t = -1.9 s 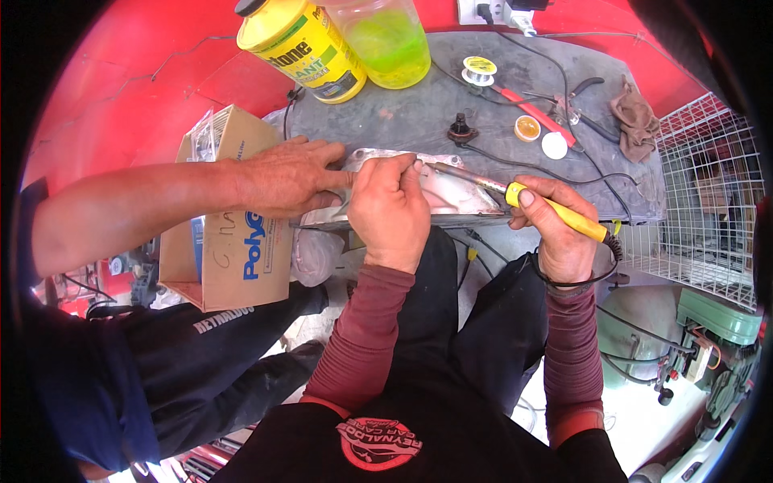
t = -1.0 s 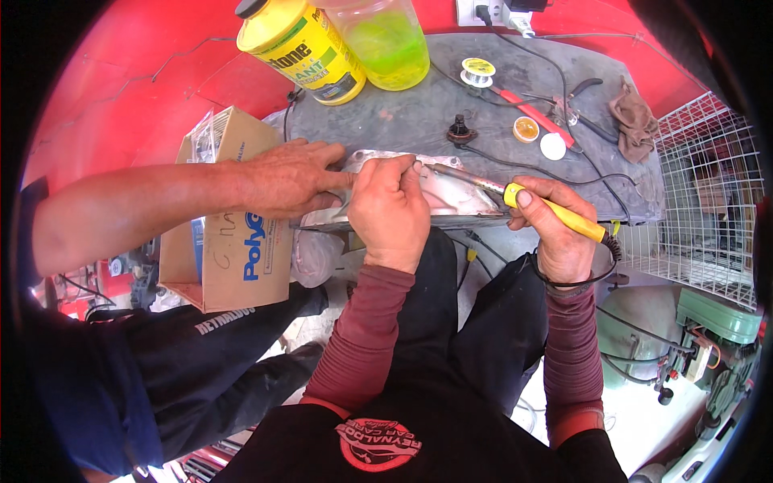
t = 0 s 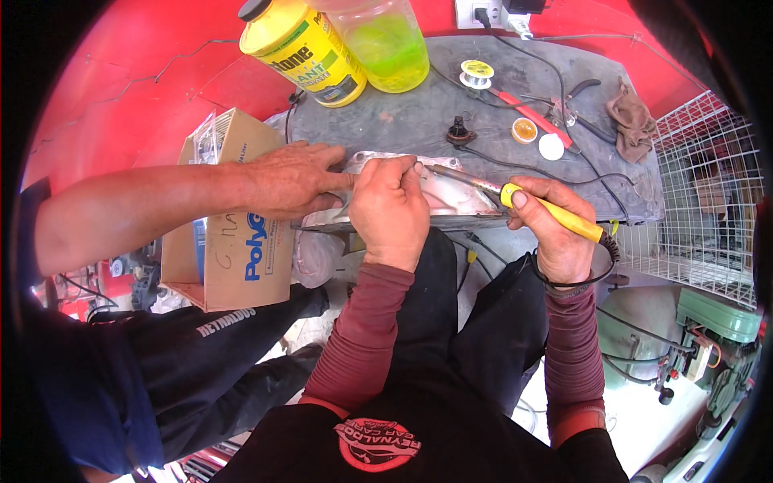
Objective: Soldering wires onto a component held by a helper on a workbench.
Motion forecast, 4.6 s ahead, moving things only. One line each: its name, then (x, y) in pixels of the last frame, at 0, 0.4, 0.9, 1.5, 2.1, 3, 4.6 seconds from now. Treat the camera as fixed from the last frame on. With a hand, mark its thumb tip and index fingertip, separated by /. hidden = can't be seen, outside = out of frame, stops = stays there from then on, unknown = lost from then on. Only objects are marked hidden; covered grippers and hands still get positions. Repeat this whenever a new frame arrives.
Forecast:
short thin black wire: (413, 165) (411, 166) (413, 165) (411, 163) (393, 161) (401, 166) (408, 175)
left hand: (411, 171)/(411, 161) (411, 171)/(410, 162) (413, 171)/(411, 161) (414, 169)/(409, 160) (397, 161)/(395, 152) (399, 165)/(393, 153) (397, 169)/(398, 165)

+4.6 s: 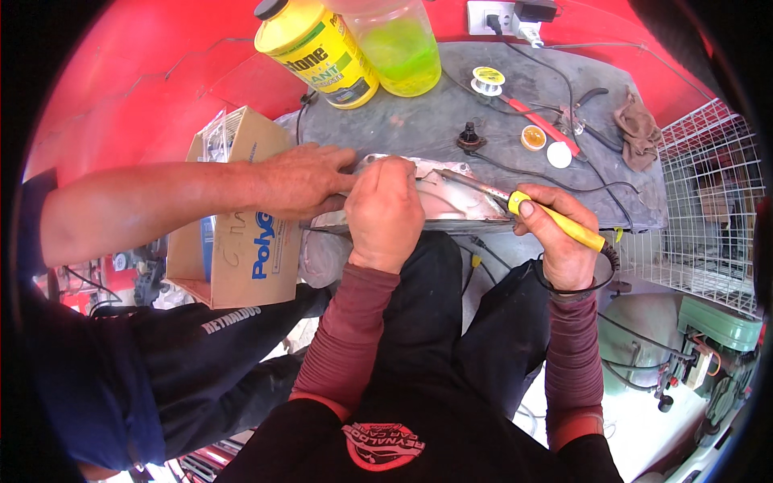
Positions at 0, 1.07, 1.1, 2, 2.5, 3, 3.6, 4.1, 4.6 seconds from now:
yellow-handled soldering iron: (519, 203) (558, 200) (561, 201) (536, 221) (514, 223) (511, 226) (518, 215) (516, 222) (526, 222)
short thin black wire: (418, 179) (495, 222) (497, 222) (413, 179) (417, 179) stops
left hand: (407, 173)/(408, 169) (474, 217)/(447, 194) (479, 219)/(450, 193) (411, 184)/(385, 162) stops
right hand: (522, 207)/(519, 191) (509, 234)/(535, 223) (506, 234)/(534, 227) (552, 254)/(542, 204) (517, 239)/(517, 212) (515, 241)/(515, 214) (523, 218)/(521, 202) (519, 229)/(520, 210) (535, 228)/(535, 206)

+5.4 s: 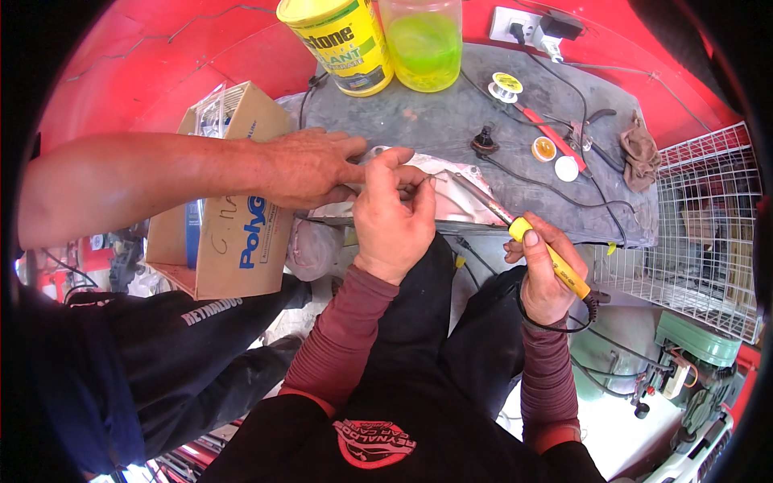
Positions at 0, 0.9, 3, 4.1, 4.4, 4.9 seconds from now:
left hand: (429, 181)/(405, 153) (428, 182)/(409, 153) (432, 185)/(426, 147) stops

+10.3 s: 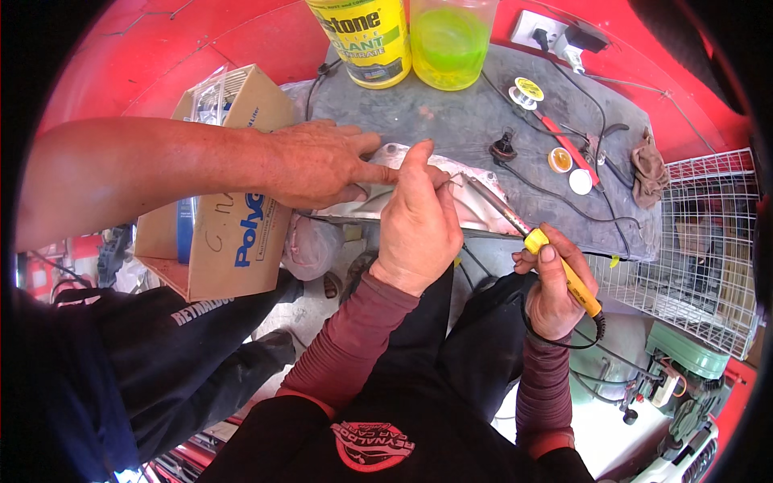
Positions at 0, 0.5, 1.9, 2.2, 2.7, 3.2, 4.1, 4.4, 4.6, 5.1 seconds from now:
yellow-handled soldering iron: (536, 242) (540, 241) (537, 239) (537, 239) (539, 239) (546, 240) (537, 238) (536, 239) (540, 244) (547, 255)

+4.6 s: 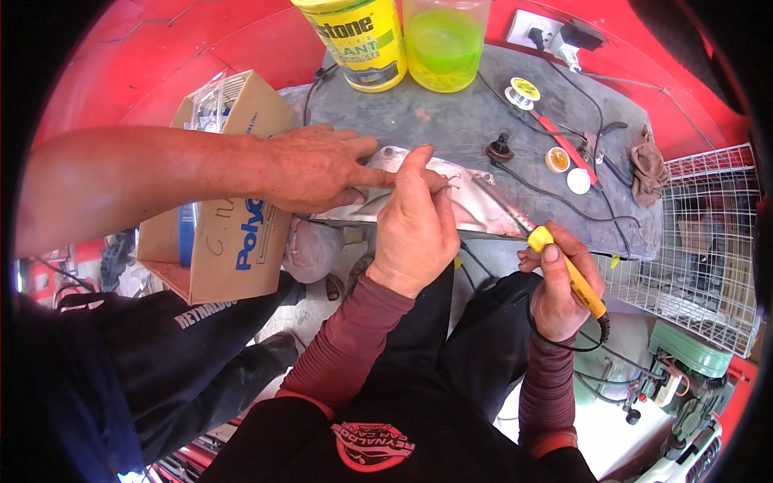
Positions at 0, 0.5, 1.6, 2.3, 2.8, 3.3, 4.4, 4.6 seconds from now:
yellow-handled soldering iron: (537, 245) (544, 256) (530, 258) (525, 267) (516, 276) (506, 277) (515, 268) (514, 269)

